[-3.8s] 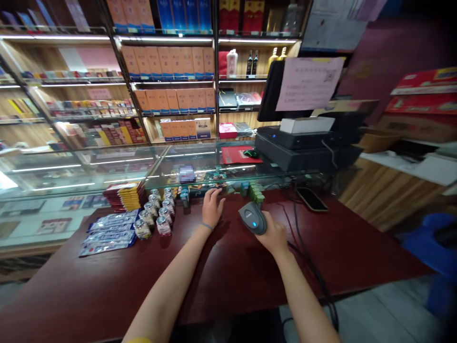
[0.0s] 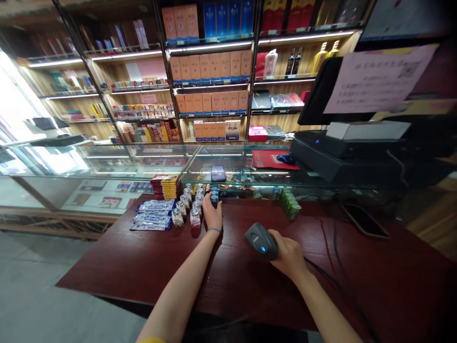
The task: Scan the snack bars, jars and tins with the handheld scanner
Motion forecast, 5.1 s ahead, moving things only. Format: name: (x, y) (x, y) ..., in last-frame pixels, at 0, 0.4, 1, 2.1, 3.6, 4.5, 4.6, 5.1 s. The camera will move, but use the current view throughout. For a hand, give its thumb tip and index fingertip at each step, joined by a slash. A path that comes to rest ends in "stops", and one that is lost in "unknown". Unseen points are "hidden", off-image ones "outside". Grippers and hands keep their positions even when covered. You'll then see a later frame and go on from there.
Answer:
handheld barcode scanner: (261, 242) (278, 231) (308, 220) (304, 225) (255, 245) (259, 245) (259, 245) (281, 232)
small blue tin: (276, 193) (276, 193) (275, 191) (258, 201) (215, 208) stops
left hand: (219, 201)/(213, 192) (241, 202)/(239, 191) (275, 196)/(275, 186) (260, 200)/(255, 193) (218, 211)/(213, 205) (217, 208)/(213, 202) (217, 208)/(213, 202) (232, 209)/(228, 200)
right hand: (273, 248)/(267, 233) (285, 238)/(285, 228) (308, 227)/(316, 221) (303, 231)/(311, 223) (266, 251)/(261, 237) (270, 252)/(264, 236) (270, 251)/(264, 235) (286, 239)/(288, 229)

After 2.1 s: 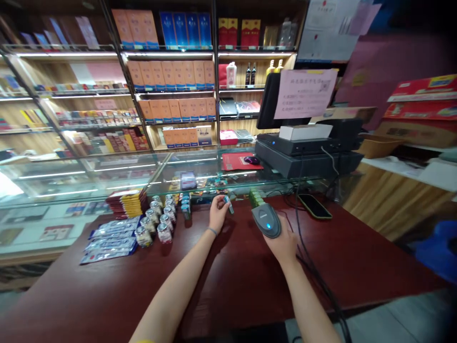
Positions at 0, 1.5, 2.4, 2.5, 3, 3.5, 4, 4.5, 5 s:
handheld barcode scanner: (266, 220) (226, 250) (229, 248) (229, 248) (248, 231) (289, 215) (290, 216) (282, 218) (233, 246)
small blue tin: (228, 204) (185, 219) stops
small green tin: (260, 208) (260, 208) (260, 208) (260, 208) (260, 208) (260, 208) (261, 206) (243, 210) (196, 223)
left hand: (228, 202)/(224, 197) (188, 221)/(182, 215) (188, 218)/(182, 212) (188, 218)/(182, 212) (201, 217)/(196, 208) (256, 211)/(254, 198) (262, 212)/(263, 203) (241, 209)/(236, 202) (193, 220)/(193, 211)
right hand: (266, 226)/(272, 217) (236, 253)/(231, 240) (240, 253)/(233, 238) (240, 252)/(233, 238) (253, 237)/(253, 227) (284, 222)/(293, 217) (285, 221)/(297, 215) (277, 224)/(286, 218) (241, 248)/(238, 235)

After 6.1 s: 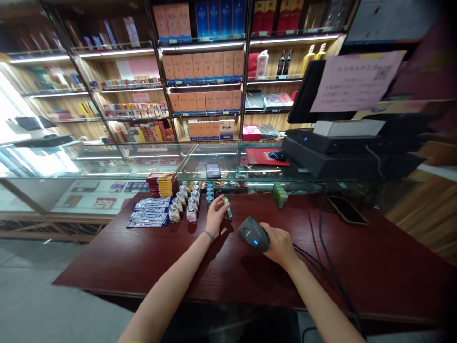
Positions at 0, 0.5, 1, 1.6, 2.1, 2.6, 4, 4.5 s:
handheld barcode scanner: (253, 235) (263, 229) (267, 228) (269, 227) (267, 225) (302, 216) (281, 221) (248, 237)
small green tin: (228, 208) (227, 190) (222, 187) (221, 186) (221, 185) hidden hidden (222, 187)
small green tin: (283, 200) (283, 200) (283, 200) (283, 200) (283, 200) (283, 200) (233, 205) (226, 207)
left hand: (227, 205)/(223, 196) (229, 191)/(226, 184) (225, 187)/(220, 182) (225, 187)/(219, 182) (227, 188)/(218, 180) (266, 199)/(262, 188) (231, 202)/(232, 195) (225, 203)/(226, 195)
right hand: (263, 239)/(259, 226) (272, 234)/(268, 222) (273, 232)/(270, 221) (274, 231)/(272, 220) (274, 231)/(272, 219) (301, 222)/(307, 214) (281, 226)/(288, 215) (258, 243)/(253, 230)

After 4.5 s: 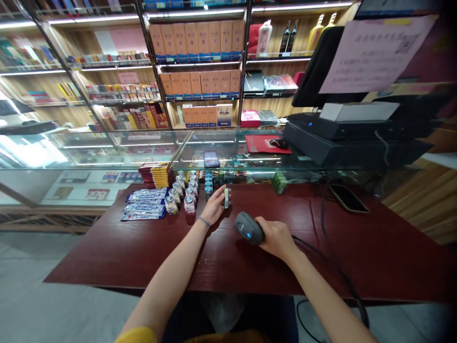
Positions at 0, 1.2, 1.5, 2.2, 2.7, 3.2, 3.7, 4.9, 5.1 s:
handheld barcode scanner: (250, 229) (268, 218) (275, 217) (276, 215) (301, 205) (330, 203) (330, 206) (253, 227) (254, 226)
small green tin: (226, 198) (224, 183) stops
small green tin: (281, 185) (281, 185) (281, 185) (281, 185) (281, 185) (283, 184) (281, 185) (224, 197) (225, 197)
left hand: (225, 194)/(226, 186) (230, 183)/(223, 178) (227, 180)/(220, 176) (228, 179)/(219, 173) (247, 182)/(241, 171) (285, 191)/(282, 176) (284, 189)/(282, 183) (223, 193)/(221, 186) (224, 194)/(221, 185)
right hand: (260, 235)/(255, 222) (276, 224)/(274, 212) (282, 222)/(279, 210) (282, 220)/(281, 209) (303, 210)/(304, 207) (325, 207)/(335, 207) (324, 209)/(334, 206) (263, 232)/(258, 221) (265, 231)/(260, 217)

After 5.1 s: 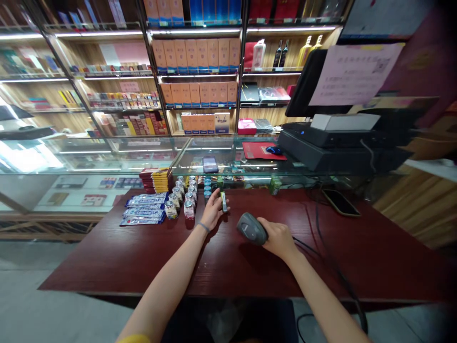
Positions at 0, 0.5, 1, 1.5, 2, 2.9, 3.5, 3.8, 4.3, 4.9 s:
handheld barcode scanner: (252, 230) (261, 224) (269, 222) (273, 221) (275, 219) (317, 208) (308, 210) (288, 212) (252, 229) (255, 227)
small green tin: (224, 201) (225, 194) (222, 187) stops
small green tin: (276, 186) (276, 186) (276, 186) (276, 186) (276, 186) (276, 187) (270, 190) (244, 196) (228, 202) (223, 197)
left hand: (222, 198)/(220, 190) (229, 197)/(225, 191) (225, 190)/(224, 184) (224, 189)/(222, 183) (228, 189)/(221, 178) (280, 193)/(279, 180) (272, 190)/(266, 182) (246, 195)/(241, 184) (229, 202)/(225, 190) (227, 201)/(223, 192)
right hand: (263, 234)/(257, 220) (269, 229)/(265, 217) (278, 226)/(273, 215) (282, 224)/(278, 213) (280, 222)/(278, 212) (315, 213)/(322, 212) (307, 213)/(314, 209) (289, 218)/(293, 208) (262, 234)/(257, 220) (264, 232)/(260, 220)

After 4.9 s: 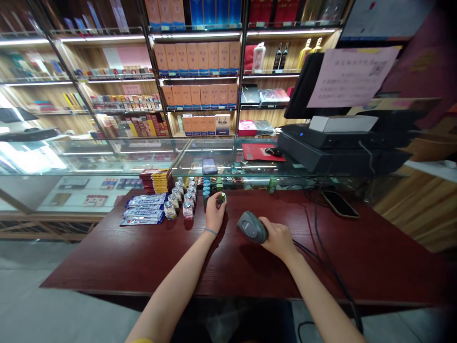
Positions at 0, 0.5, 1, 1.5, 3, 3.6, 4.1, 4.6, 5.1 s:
handheld barcode scanner: (253, 228) (257, 226) (259, 225) (262, 222) (301, 207) (259, 221) (247, 238) (251, 232) (255, 229)
small green tin: (273, 185) (273, 185) (273, 185) (273, 185) (271, 187) (221, 208) (217, 207) (223, 208) (219, 198)
left hand: (225, 202)/(222, 193) (224, 199)/(223, 192) (223, 198)/(221, 188) (227, 196)/(221, 185) (272, 189)/(269, 184) (220, 204)/(219, 194) (215, 203)/(213, 195) (220, 205)/(217, 197) (219, 200)/(220, 194)
right hand: (262, 233)/(258, 221) (265, 230)/(262, 220) (268, 230)/(265, 219) (268, 227)/(267, 217) (302, 213)/(310, 210) (266, 228)/(266, 216) (257, 240)/(250, 230) (260, 236)/(255, 225) (262, 233)/(259, 222)

